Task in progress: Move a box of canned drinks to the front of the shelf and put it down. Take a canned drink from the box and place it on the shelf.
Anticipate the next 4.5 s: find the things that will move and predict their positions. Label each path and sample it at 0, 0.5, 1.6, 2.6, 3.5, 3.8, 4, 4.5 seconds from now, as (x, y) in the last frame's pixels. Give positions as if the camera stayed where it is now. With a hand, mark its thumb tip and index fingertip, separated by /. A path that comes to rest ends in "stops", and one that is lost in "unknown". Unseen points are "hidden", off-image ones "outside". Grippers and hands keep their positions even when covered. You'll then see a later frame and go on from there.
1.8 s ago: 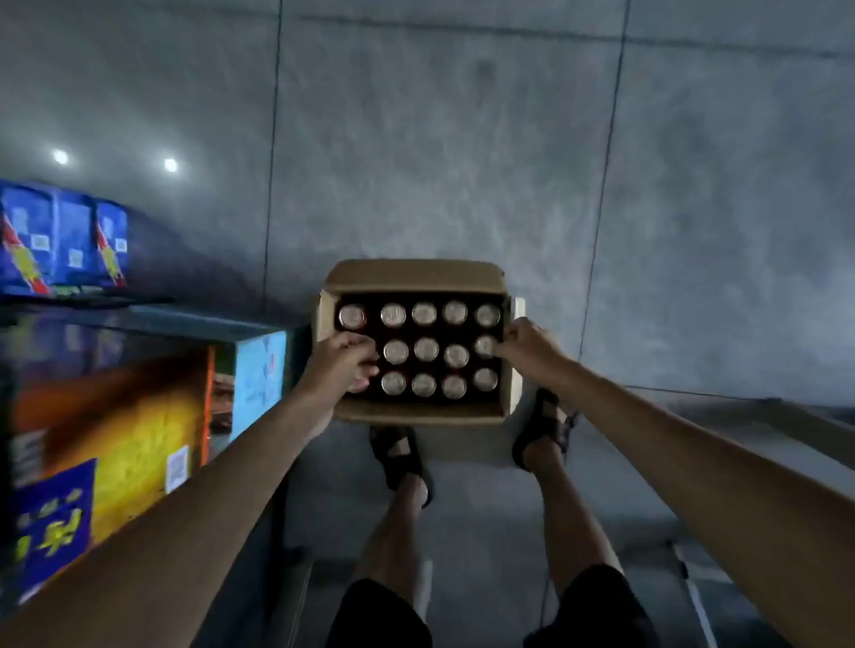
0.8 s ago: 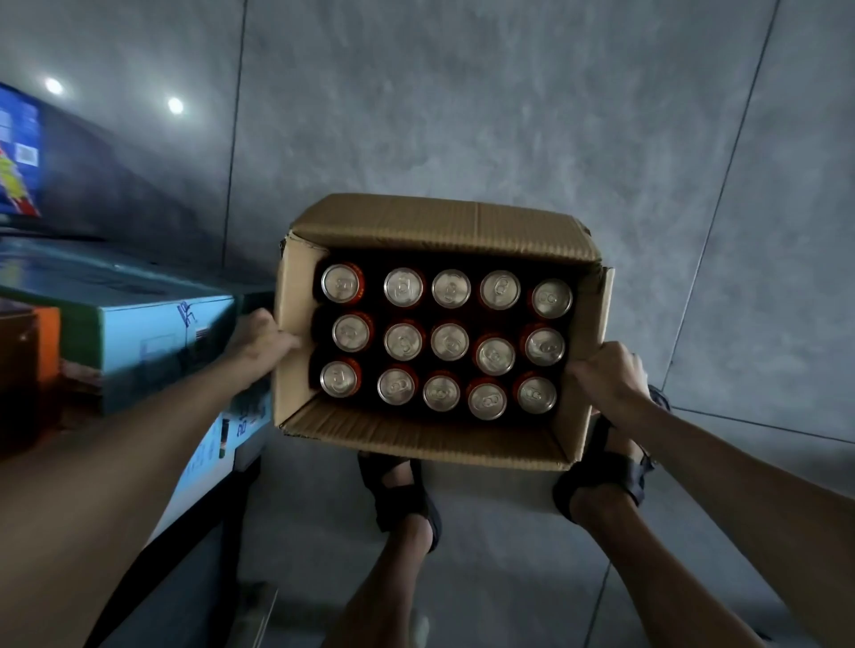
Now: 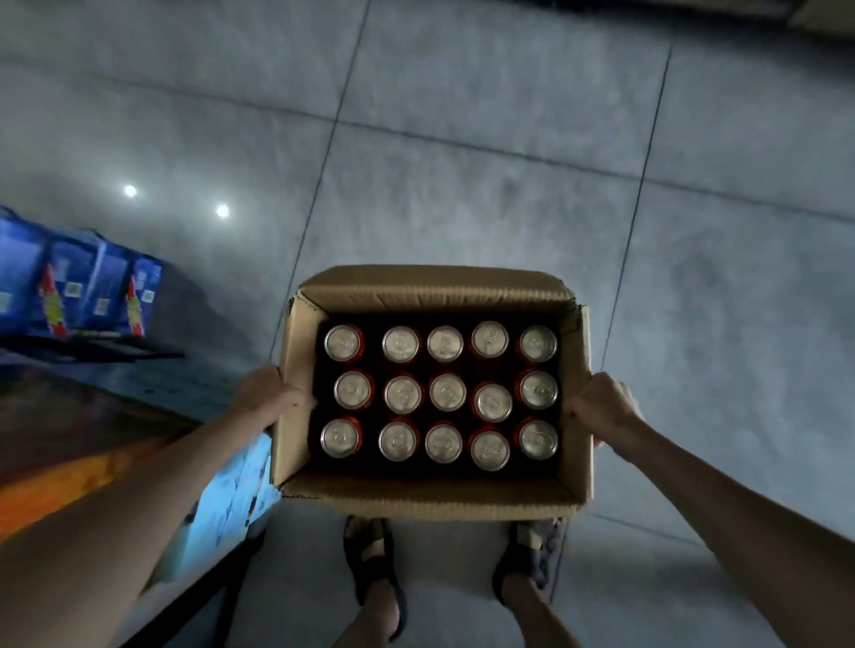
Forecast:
open cardboard box of cans: (436, 394) (375, 92) outside outside outside outside stops
red drink can: (341, 437) (341, 437) (341, 437) (341, 437) (341, 437) (341, 437) (241, 17) outside
left hand: (303, 399)/(285, 387) (223, 150)/(203, 135) outside outside outside outside outside outside
right hand: (574, 405)/(576, 409) (562, 135)/(562, 139) outside outside/(372, 0) outside (250, 11)/outside (245, 18)/(235, 8) outside

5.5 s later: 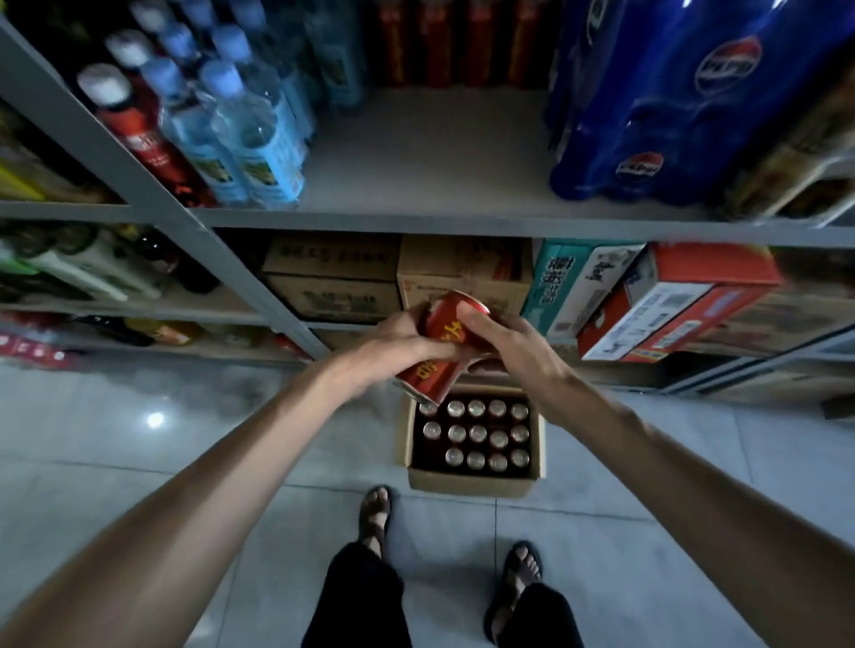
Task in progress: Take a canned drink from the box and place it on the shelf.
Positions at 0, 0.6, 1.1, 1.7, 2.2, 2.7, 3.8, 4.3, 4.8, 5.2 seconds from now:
red drink can: (442, 347) (282, 124) (346, 26) (447, 107) (405, 71) (389, 68) hidden (383, 64) stops
left hand: (470, 352)/(456, 317) (276, 140)/(305, 85) (325, 34)/outside (425, 127)/(425, 96) (378, 212)/(383, 148) (368, 227)/(383, 146) (376, 218)/(382, 146) (373, 221)/(383, 149) (452, 333)/(461, 325) (435, 418)/(432, 402)
right hand: (460, 307)/(447, 314) (237, 56)/(255, 63) outside (419, 93)/(464, 79) (377, 74)/(420, 34) (369, 74)/(411, 32) unknown

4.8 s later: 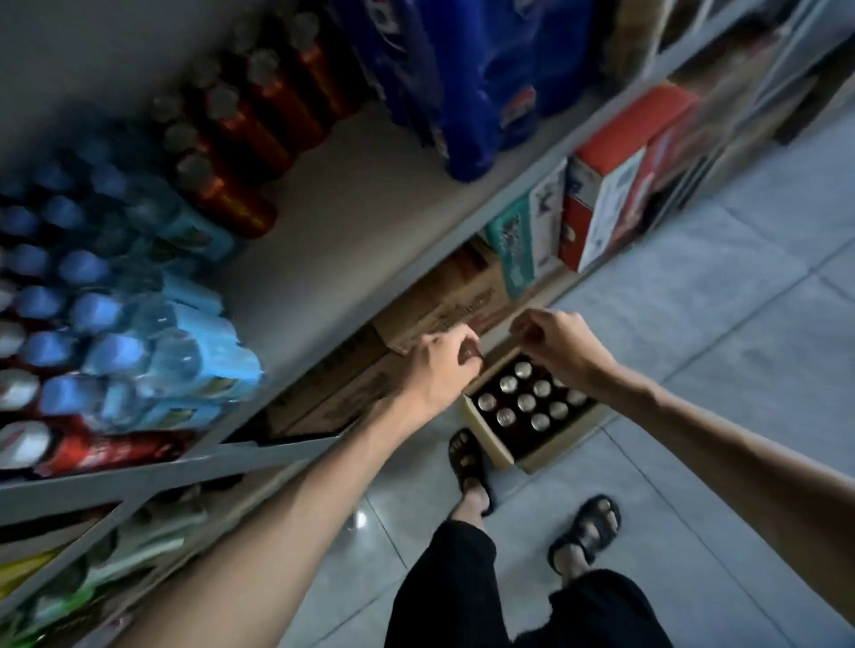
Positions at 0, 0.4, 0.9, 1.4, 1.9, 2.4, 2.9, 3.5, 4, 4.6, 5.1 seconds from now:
red drink can: (540, 421) (540, 421) (540, 420) (520, 427) (479, 411) (484, 405) (526, 381) (496, 250) (244, 273) (236, 272) (259, 266)
red drink can: (505, 417) (505, 417) (505, 417) (505, 417) (505, 417) (502, 420) (576, 389) (665, 208) (338, 217) (298, 169) (266, 157)
left hand: (480, 366)/(479, 352) (505, 414)/(490, 403) (497, 429)/(478, 411) (520, 447)/(522, 413) (495, 412)/(480, 402) (499, 404)/(489, 404) (540, 381)/(538, 383) (556, 229)/(544, 216) (228, 228)/(288, 240) (267, 247)/(232, 243) (302, 273)/(249, 244)
right hand: (528, 348)/(516, 340) (555, 420)/(558, 409) (537, 423)/(540, 416) (519, 430)/(535, 433) (507, 416)/(505, 404) (504, 416)/(506, 411) (575, 394)/(586, 373) (622, 234)/(650, 142) (303, 242)/(359, 186) (296, 213)/(294, 160) (273, 201)/(269, 137)

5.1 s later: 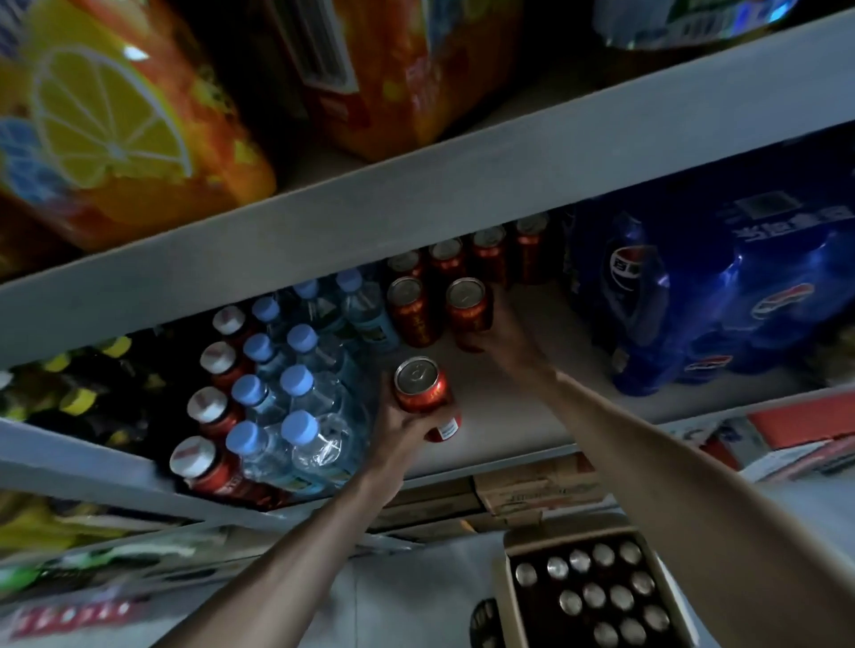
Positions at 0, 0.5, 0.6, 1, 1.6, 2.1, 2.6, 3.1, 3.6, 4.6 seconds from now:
red drink can: (426, 397) (430, 401) (428, 401) (427, 398) (436, 389) (498, 383) (501, 386) (516, 308) (501, 286) (497, 287)
red drink can: (469, 311) (460, 301) stops
left hand: (456, 418)/(425, 373) (460, 414)/(437, 381) (458, 412)/(434, 376) (453, 409)/(426, 374) (460, 396)/(435, 371) (506, 369)/(493, 364) (518, 393)/(487, 371) (481, 469)/(450, 378) stops
right hand: (455, 342)/(473, 290) (474, 293)/(459, 295) (475, 287)/(459, 290) (480, 288)/(464, 286) (489, 344)/(490, 318) (494, 416)/(497, 365) (481, 425)/(505, 366) (500, 343)/(521, 291) (481, 315)/(506, 273) (495, 324)/(529, 300)

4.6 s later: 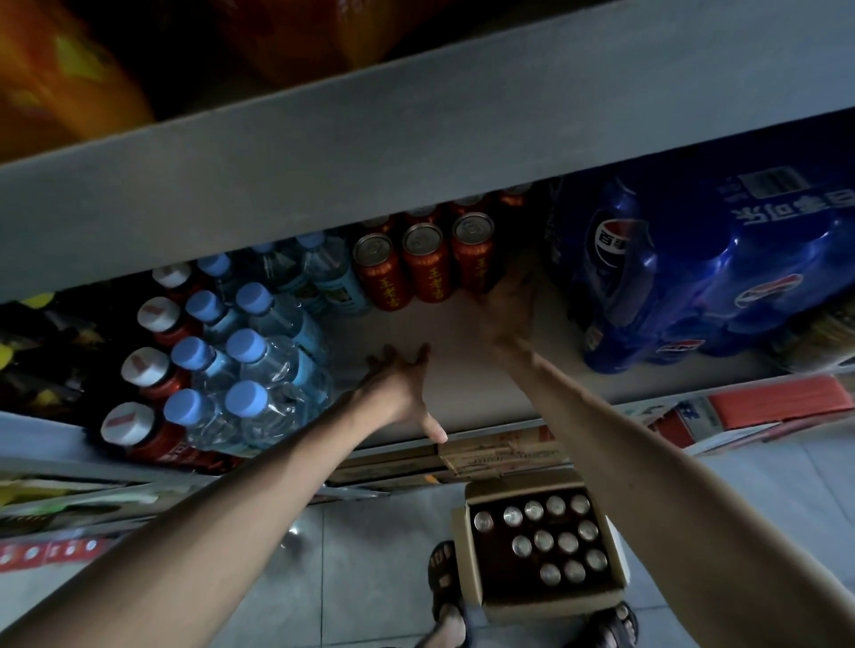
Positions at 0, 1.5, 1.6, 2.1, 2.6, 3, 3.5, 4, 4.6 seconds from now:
red drink can: (522, 546) (522, 546) (522, 546) (522, 546) (517, 542) (514, 551) (465, 515) (477, 520) (653, 613)
red drink can: (484, 521) (484, 521) (484, 521) (484, 521) (484, 521) (484, 521) (480, 521) (487, 532) (709, 640)
left hand: (442, 442)/(423, 344) (576, 569)/(578, 545) (556, 585)/(555, 567) (499, 549)/(501, 551) (481, 540)/(491, 538) (505, 576)/(517, 537) (470, 534)/(468, 508) (483, 539)/(479, 516) outside/(680, 622)
right hand: (469, 290)/(507, 266) (642, 615)/(648, 641) (628, 635)/(633, 647) (531, 572)/(536, 550) (517, 544)/(517, 539) (508, 553)/(519, 536) (484, 522)/(485, 507) (484, 539)/(495, 520) (731, 632)/(741, 598)

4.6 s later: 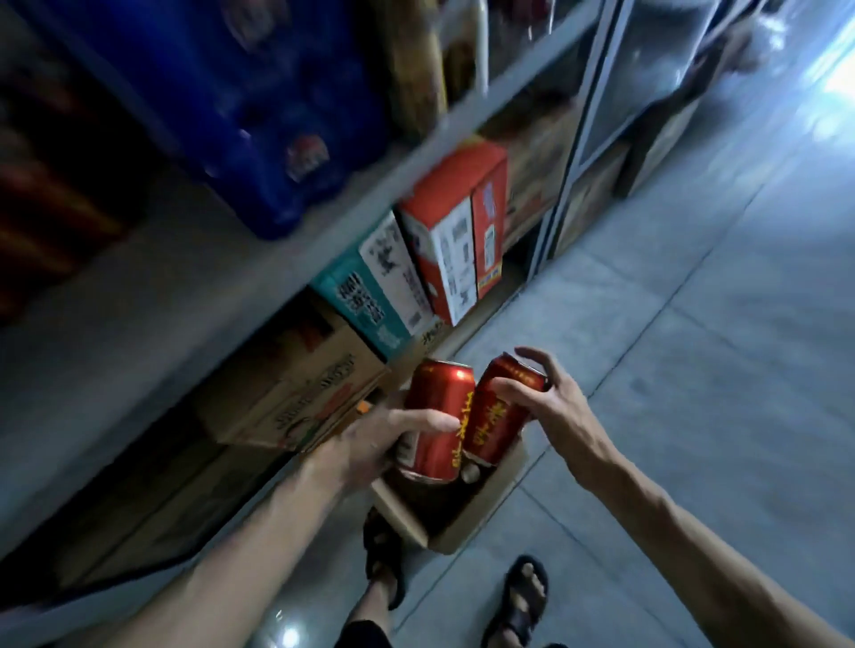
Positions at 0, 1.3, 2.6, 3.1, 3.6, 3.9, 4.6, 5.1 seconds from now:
red drink can: (436, 420) outside (37, 341) (37, 341) (37, 341) (37, 341) (33, 335) (6, 315)
red drink can: (502, 409) (124, 223) (135, 180) (101, 171) (82, 139) (83, 138) (77, 142) (77, 142)
left hand: (456, 433)/(465, 410) outside (132, 392)/(60, 359) (126, 395)/(49, 351) (133, 397)/(54, 359) (137, 401)/(58, 365) (108, 417)/(57, 386) (96, 414)/(39, 393)
right hand: (495, 385)/(504, 357) (117, 257)/(132, 187) (178, 229)/(209, 191) (130, 239)/(155, 215) (84, 198)/(166, 190) (100, 202)/(159, 178) (12, 395)/(13, 311) outside

